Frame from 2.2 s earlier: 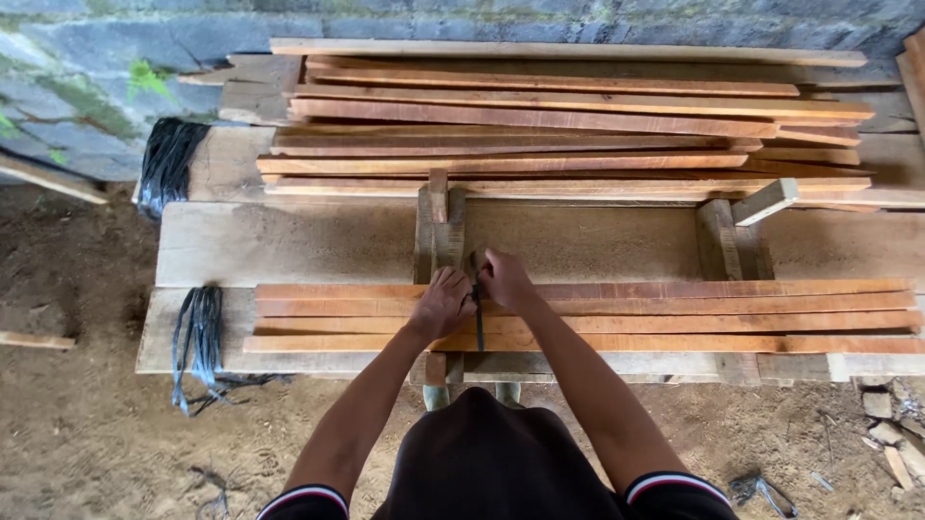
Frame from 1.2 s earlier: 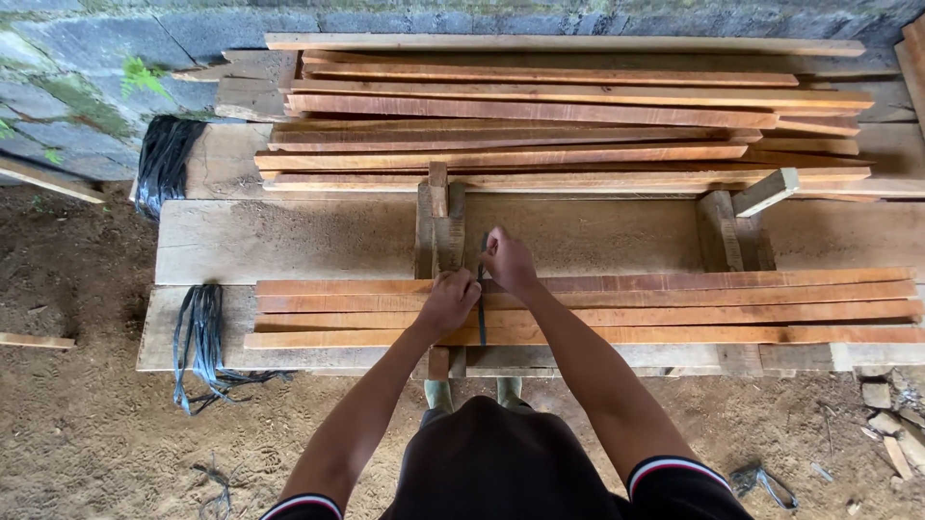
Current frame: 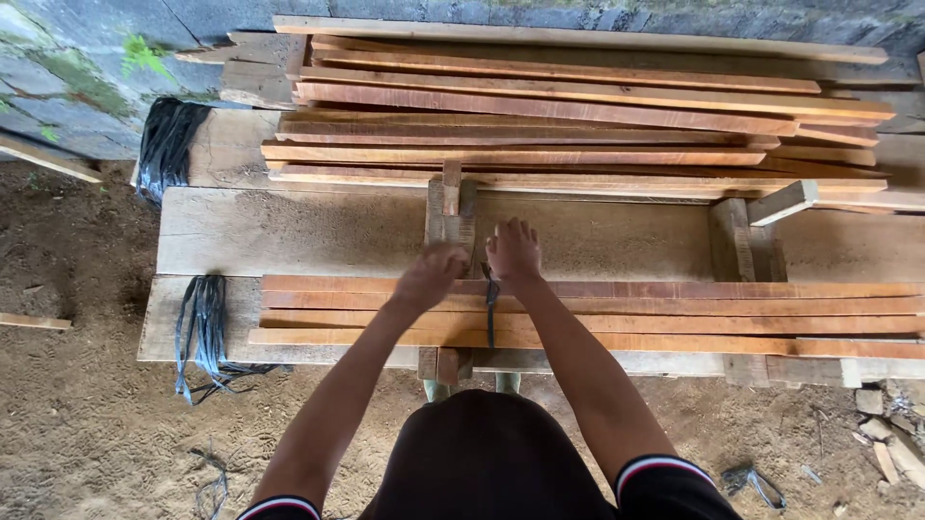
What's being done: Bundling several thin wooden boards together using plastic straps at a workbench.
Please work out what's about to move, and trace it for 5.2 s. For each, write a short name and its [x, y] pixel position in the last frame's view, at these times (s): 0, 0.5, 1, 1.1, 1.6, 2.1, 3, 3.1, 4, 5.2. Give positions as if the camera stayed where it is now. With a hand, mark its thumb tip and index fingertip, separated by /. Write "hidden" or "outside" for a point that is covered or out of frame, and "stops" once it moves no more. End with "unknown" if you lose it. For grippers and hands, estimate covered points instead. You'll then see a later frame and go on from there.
bundle of thin wooden boards: [593, 316] [588, 315] [586, 316] [581, 306] [583, 302] [592, 306] [594, 297] [598, 305] stops
black plastic strap: hidden hidden hidden hidden hidden hidden hidden hidden [153, 295] [472, 398]
left hand: [461, 259]/[464, 260] [409, 274]/[402, 284] [405, 274]/[395, 270] [402, 282]/[385, 263] [407, 306]/[386, 268] [327, 319]/[325, 292] [281, 313]/[280, 288] [259, 302]/[262, 288] [143, 304]/[158, 302] [447, 381]/[453, 374]
right hand: [492, 239]/[500, 238] [497, 266]/[512, 286] [497, 271]/[511, 281] [493, 280]/[503, 272] [504, 283]/[529, 265] [445, 291]/[469, 297] [346, 309]/[370, 270] [348, 308]/[373, 269] [340, 309]/[367, 268] [592, 440]/[582, 436]

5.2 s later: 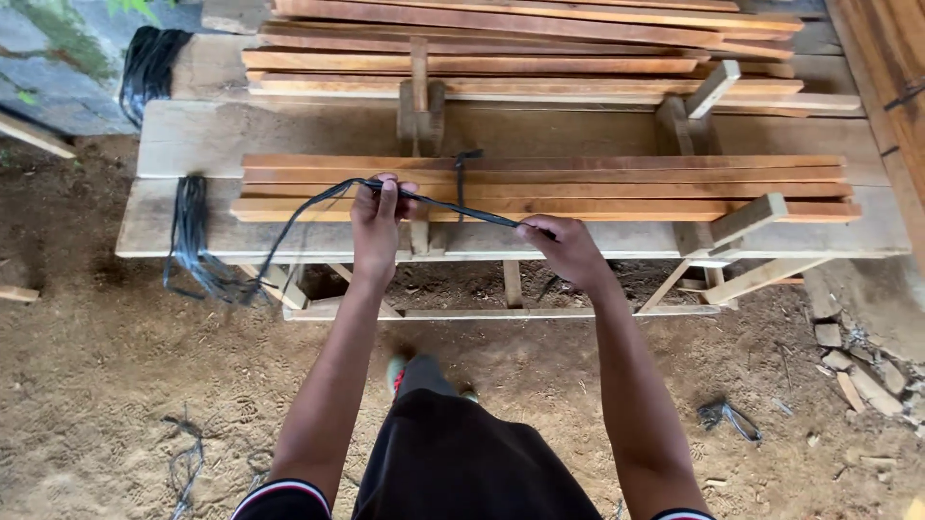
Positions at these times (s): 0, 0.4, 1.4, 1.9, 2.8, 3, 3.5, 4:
black plastic strap: [412, 196] [489, 162] [625, 112] [670, 130] [659, 148] [659, 151] [670, 154] [659, 165]
left hand: [388, 180]/[393, 177] [512, 164]/[517, 161] [533, 98]/[536, 96] [596, 147]/[576, 124] [646, 225]/[632, 157] [642, 226]/[637, 156] [648, 223]/[639, 156] [654, 233]/[647, 223]
right hand: [523, 232]/[516, 235] [566, 212]/[578, 152] [665, 121]/[661, 116] [672, 135]/[669, 133] [660, 150]/[659, 160] [659, 151]/[655, 161] [674, 154]/[666, 153] [668, 160]/[660, 164]

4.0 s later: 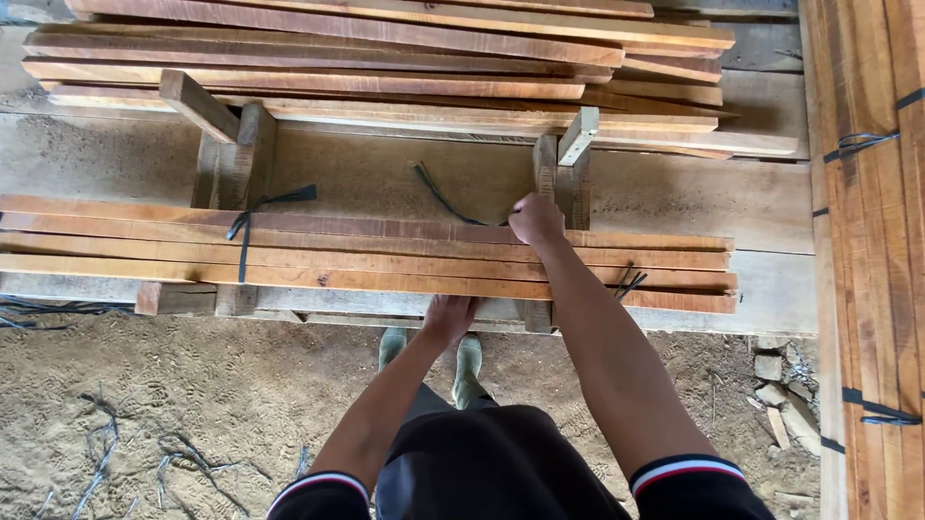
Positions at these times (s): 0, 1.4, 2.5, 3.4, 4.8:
black plastic strap: [509, 222] [509, 288] [514, 299] [512, 238] [511, 256]
left hand: [484, 304]/[479, 291] [508, 326]/[522, 323] [505, 286]/[519, 277] [521, 213]/[506, 212] [517, 218]/[516, 231]
right hand: [517, 219]/[513, 220] [511, 253]/[504, 254] [546, 240]/[538, 227] [533, 198]/[534, 194] [534, 226]/[526, 219]

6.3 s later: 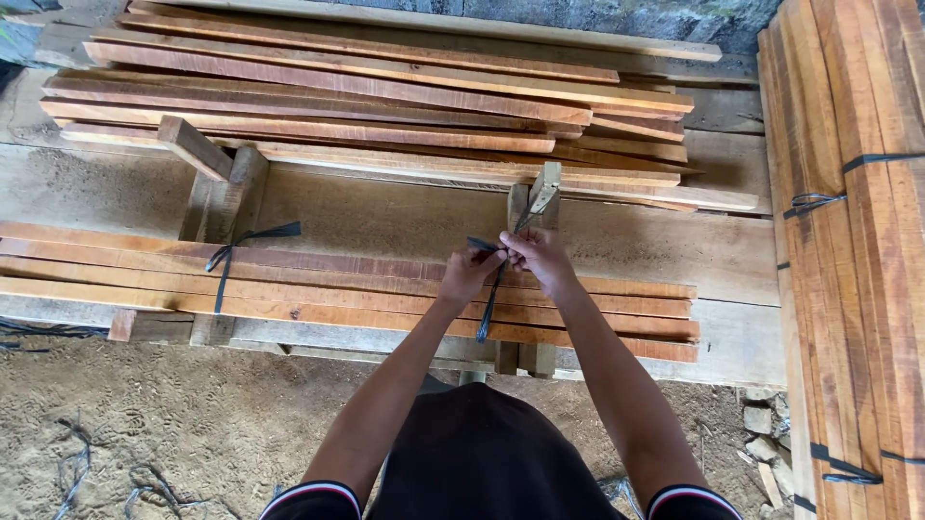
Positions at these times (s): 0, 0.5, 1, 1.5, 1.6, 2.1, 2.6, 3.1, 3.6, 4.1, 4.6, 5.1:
black plastic strap: [494, 285] [489, 280] [490, 274] [484, 278] [484, 276] [483, 281] [482, 269] [481, 272] [462, 258] [475, 272] [474, 283] [475, 273]
left hand: [506, 247]/[504, 255] [492, 246]/[489, 257] [490, 244]/[487, 254] [480, 270]/[462, 283] [477, 265]/[463, 280] [481, 239]/[490, 263] [475, 262]/[490, 281] [468, 261]/[487, 270] [466, 255]/[468, 274] [468, 264]/[482, 279] [467, 254]/[469, 280] [471, 259]/[474, 284]
right hand: [502, 234]/[512, 246] [493, 250]/[497, 241] [496, 245]/[503, 248] [504, 232]/[511, 238] [500, 225]/[508, 228] [493, 209]/[496, 223] [489, 205]/[492, 224] [452, 229]/[459, 242] [456, 216]/[463, 233] [455, 221]/[462, 238] [452, 222]/[463, 235] [459, 217]/[463, 233]

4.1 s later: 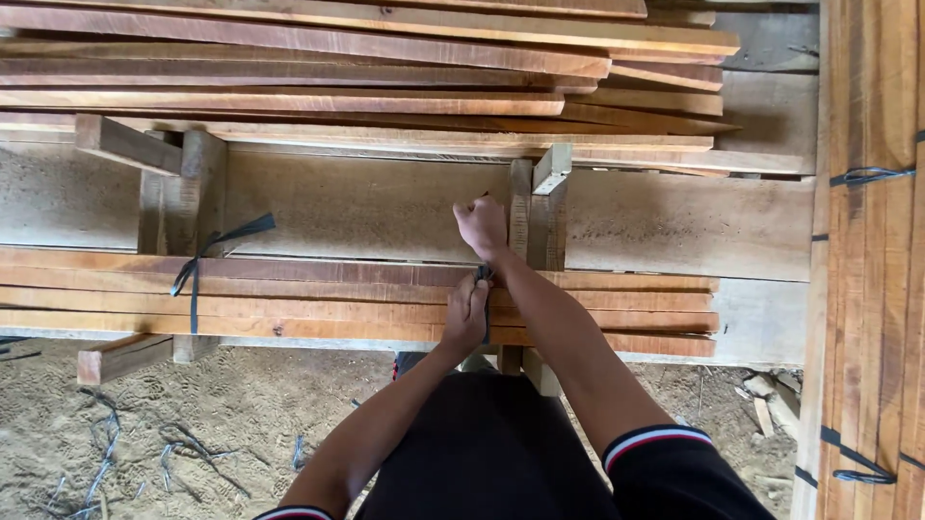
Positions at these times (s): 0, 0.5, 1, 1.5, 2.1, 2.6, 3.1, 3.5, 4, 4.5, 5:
left hand: [477, 277]/[493, 289] [475, 267]/[479, 296] [481, 275]/[485, 300] [488, 270]/[496, 292] [470, 271]/[474, 304] [476, 267]/[490, 283] [481, 259]/[482, 288] [475, 272]/[484, 295] [478, 270]/[490, 287] [494, 247]/[489, 251] [485, 231]/[480, 245]
right hand: [458, 210]/[466, 228] [455, 211]/[468, 223] [462, 207]/[467, 224] [459, 212]/[467, 226] [465, 205]/[473, 227] [456, 213]/[463, 231] [465, 201]/[473, 222] [463, 205]/[471, 227] [456, 212]/[463, 225] [515, 196]/[520, 228] [511, 291]/[515, 291]

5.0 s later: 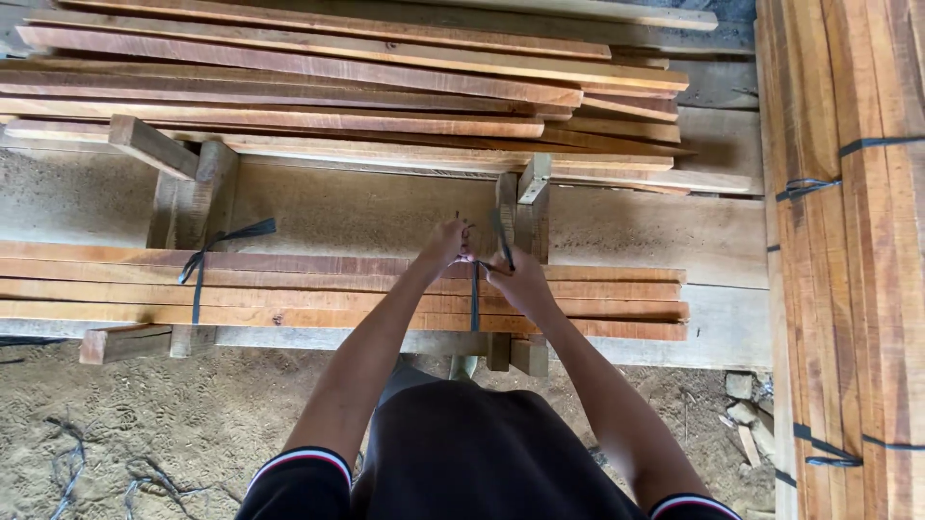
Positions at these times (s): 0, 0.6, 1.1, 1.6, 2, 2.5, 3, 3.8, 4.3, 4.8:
left hand: [468, 224]/[463, 235] [462, 216]/[468, 237] [476, 250]/[472, 261] [482, 235]/[480, 256] [491, 254]/[489, 245] [488, 258]/[483, 253] [480, 249]/[478, 256] [479, 263]/[468, 246] [480, 262]/[471, 243] [480, 263]/[459, 248]
right hand: [492, 270]/[496, 270] [491, 280]/[475, 257] [484, 286]/[479, 270] [515, 264]/[506, 243] [510, 237]/[505, 209] [463, 204]/[461, 201] [487, 266]/[483, 252] stops

